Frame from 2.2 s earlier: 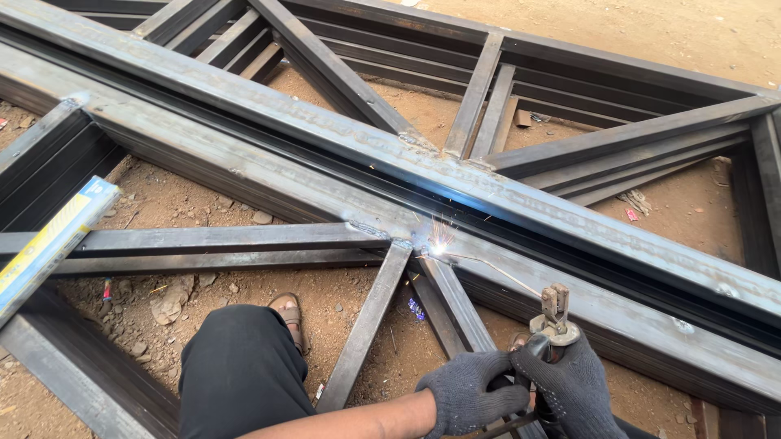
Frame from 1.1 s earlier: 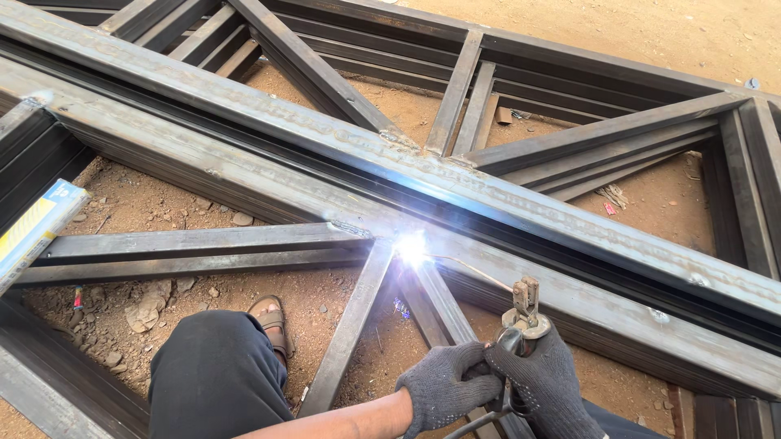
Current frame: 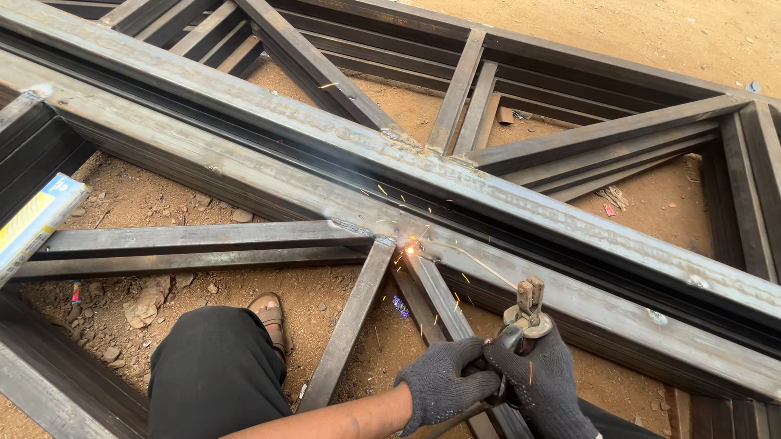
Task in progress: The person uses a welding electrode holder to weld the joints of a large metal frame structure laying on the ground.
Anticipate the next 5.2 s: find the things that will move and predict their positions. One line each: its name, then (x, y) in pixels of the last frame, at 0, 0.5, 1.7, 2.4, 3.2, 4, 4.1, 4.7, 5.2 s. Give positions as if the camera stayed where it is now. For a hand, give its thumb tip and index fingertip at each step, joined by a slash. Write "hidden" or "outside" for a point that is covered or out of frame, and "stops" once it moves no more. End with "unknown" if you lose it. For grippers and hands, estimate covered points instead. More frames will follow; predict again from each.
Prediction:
welding electrode holder with rod: (525, 327) (522, 326) (523, 326) (520, 323) (523, 313) (499, 297) (501, 298) (513, 309) (514, 308)
left hand: (499, 379)/(501, 361) (496, 382)/(497, 369) (498, 380)/(499, 365) (496, 378)/(493, 369) (494, 366)/(494, 351) (478, 353)/(480, 328) (479, 354)/(479, 328) (489, 364)/(493, 343) (487, 364)/(490, 341)
right hand: (485, 344)/(516, 327) (485, 345)/(517, 330) (486, 344)/(525, 330) (484, 344)/(517, 328) (488, 333)/(515, 310) (463, 326)/(492, 298) (466, 324)/(494, 299) (478, 331)/(505, 310) (475, 334)/(506, 309)

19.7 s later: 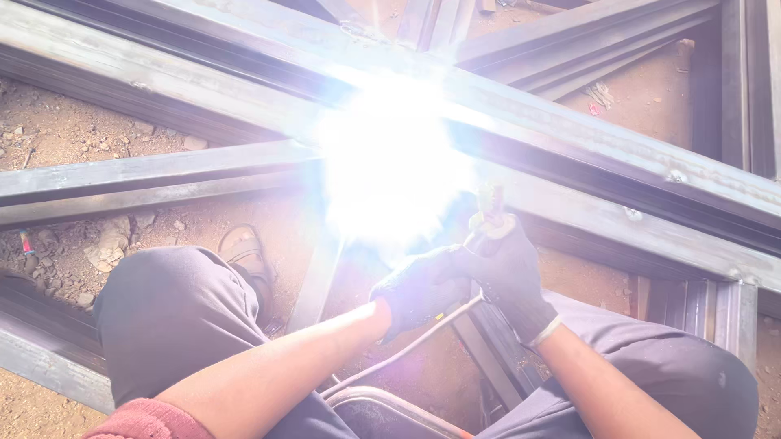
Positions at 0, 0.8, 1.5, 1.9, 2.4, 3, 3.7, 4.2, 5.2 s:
left hand: (463, 291)/(474, 273) (467, 284)/(463, 268) (466, 284)/(464, 266) (465, 284)/(464, 268) (467, 283)/(465, 263) (468, 282)/(469, 257) (467, 284)/(463, 267) stops

